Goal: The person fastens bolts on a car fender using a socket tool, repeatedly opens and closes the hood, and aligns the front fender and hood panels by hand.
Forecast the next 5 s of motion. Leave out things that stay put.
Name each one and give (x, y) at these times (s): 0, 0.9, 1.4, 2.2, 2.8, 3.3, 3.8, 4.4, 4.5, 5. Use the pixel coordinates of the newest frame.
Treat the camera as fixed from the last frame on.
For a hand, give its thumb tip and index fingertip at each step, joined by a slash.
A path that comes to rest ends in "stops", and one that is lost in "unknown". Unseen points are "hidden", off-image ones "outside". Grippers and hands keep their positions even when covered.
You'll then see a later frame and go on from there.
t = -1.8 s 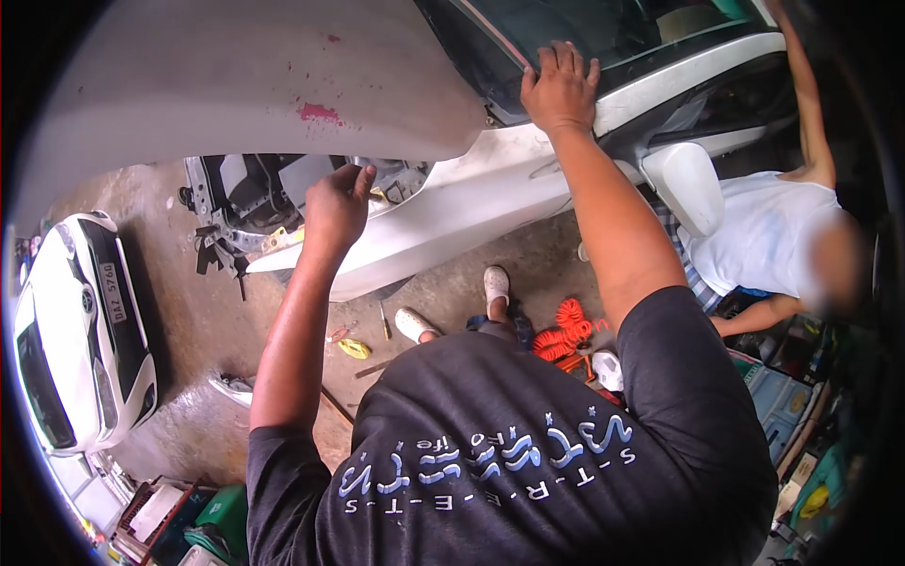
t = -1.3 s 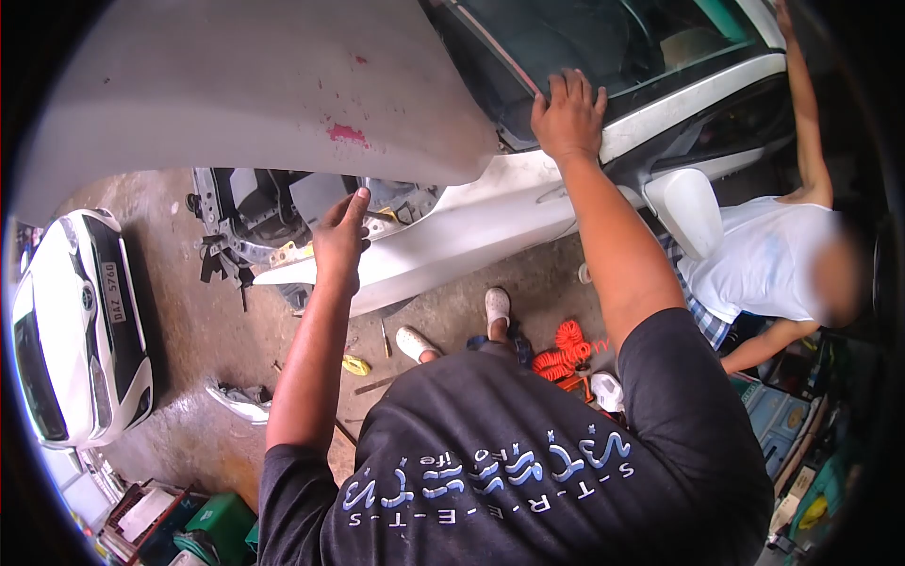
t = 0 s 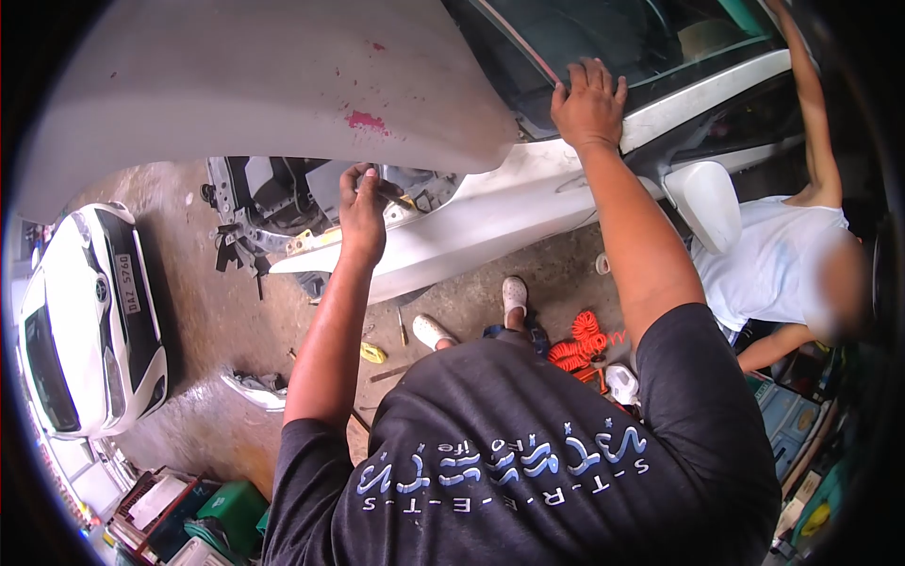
L-shaped socket wrench: (389, 191) (396, 201) (382, 176) (396, 206) (383, 182) (386, 184) (400, 202) (401, 198) (402, 196) (434, 201)
left hand: (372, 170)/(374, 169) (389, 194)/(374, 207) (375, 202)/(376, 200) (392, 203)/(380, 233) (396, 197)/(375, 214) (391, 179)/(375, 193) (389, 199)/(391, 218) (392, 205)/(388, 197) (388, 190)/(391, 191) (449, 216)/(441, 176)

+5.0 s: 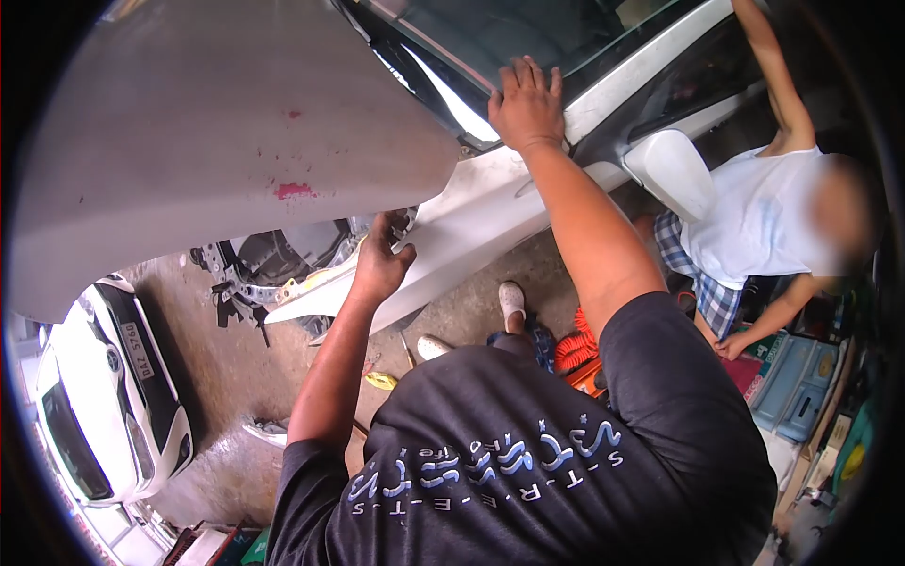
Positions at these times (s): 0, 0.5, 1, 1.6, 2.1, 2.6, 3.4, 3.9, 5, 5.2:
L-shaped socket wrench: (394, 233) (401, 221) (403, 216) (406, 209) (401, 217) (396, 225) (313, 442) (294, 408) (209, 465) (155, 431)
left hand: (411, 245)/(397, 208) (412, 236)/(400, 204) (409, 202)/(405, 194) (422, 217)/(414, 202) (411, 228)/(409, 210) (401, 239)/(393, 220) (325, 442)/(320, 432) (309, 409)/(304, 400) (214, 465)/(213, 459) (160, 431)/(158, 426)

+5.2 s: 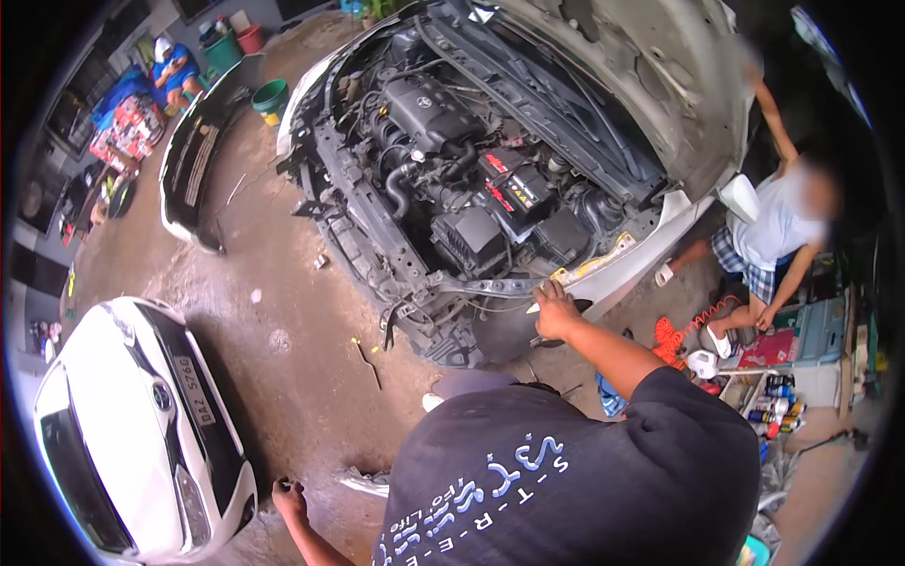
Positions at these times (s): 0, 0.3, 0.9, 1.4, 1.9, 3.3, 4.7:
white car hood: (665, 78) (665, 78) (665, 78) (665, 78) outside hidden outside
L-shaped socket wrench: (287, 485) (286, 381) (267, 241) (255, 179) hidden hidden hidden
thin metal hood prop rod: hidden hidden (383, 23) (383, 23) (383, 23) hidden (343, 96)
left hand: (300, 484)/(290, 478) (278, 368)/(281, 383) (265, 228)/(263, 249) (228, 159)/(262, 166) (262, 51)/(272, 48) unknown
right hand: (539, 320)/(537, 288) (520, 319)/(533, 284) (439, 286)/(460, 273) (260, 197)/(275, 191) unknown

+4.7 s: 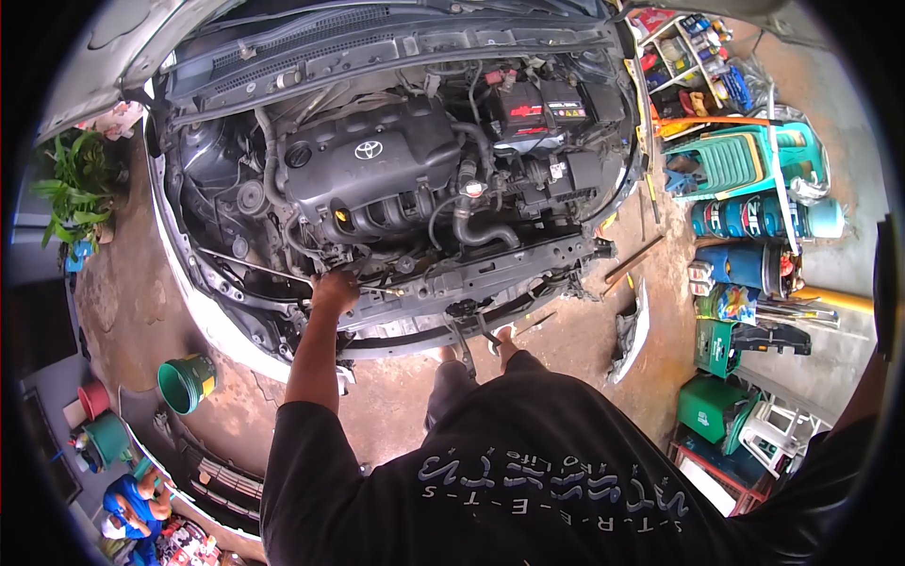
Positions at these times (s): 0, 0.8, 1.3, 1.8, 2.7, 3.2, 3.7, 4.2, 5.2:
white car hood: (134, 42) (289, 13) (415, 29) (451, 152) (445, 138) (471, 128) (470, 128) (480, 143) (475, 172)
L-shaped socket wrench: hidden hidden (872, 355) (684, 286) (611, 277) (671, 266) (686, 236) hidden hidden

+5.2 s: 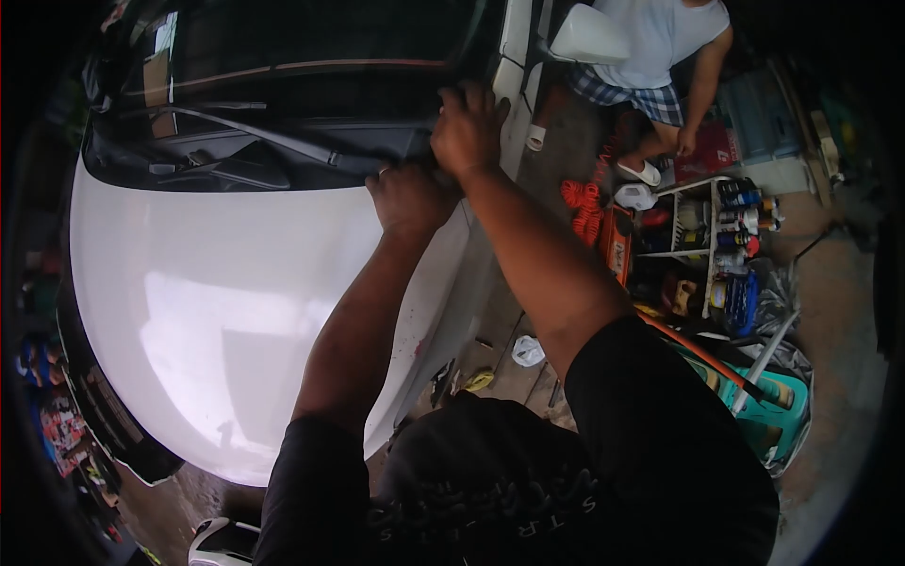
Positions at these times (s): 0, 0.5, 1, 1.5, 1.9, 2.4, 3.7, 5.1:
white car hood: (254, 311) (258, 330) (290, 344) (311, 326) (314, 319) (294, 347) (202, 346) (176, 470)
left hand: (459, 189)/(431, 169) (468, 194)/(435, 164) (454, 209)/(425, 163) (401, 404)/(390, 369) (396, 404)/(384, 370) (400, 410)/(389, 376) (205, 473)/(220, 452) (165, 549)/(150, 538)
right hand: (442, 114)/(444, 94) (442, 110)/(447, 88) (506, 357)/(514, 344) (453, 404)/(455, 388) (371, 373)/(368, 352) (374, 374)/(369, 358) (382, 434)/(382, 422) (374, 524)/(368, 503)

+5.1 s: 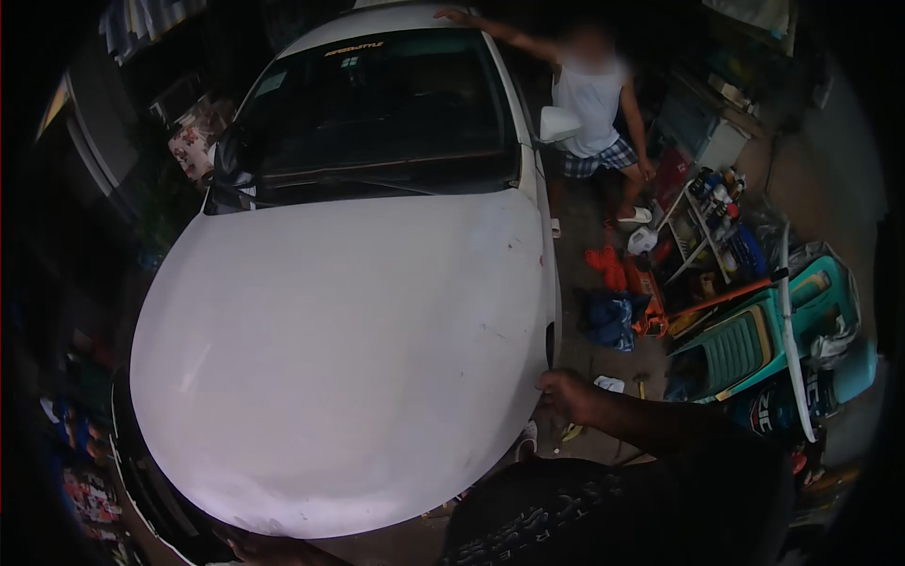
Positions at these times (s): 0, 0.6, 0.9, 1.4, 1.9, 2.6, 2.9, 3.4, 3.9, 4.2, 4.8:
white car hood: (346, 354) (428, 83) (498, 96) (503, 125) (475, 149) (476, 166) (480, 168) (480, 153) (370, 170) (436, 233) (410, 324)
right hand: (538, 383)/(526, 382) (575, 187)/(570, 185) (554, 172)/(542, 165) (556, 167)/(541, 162) (553, 163)/(542, 158) (549, 160)/(541, 157) (547, 159)/(541, 154) (547, 159)/(540, 157) (578, 159)/(566, 164) (620, 265)/(616, 271) (510, 373)/(491, 352)

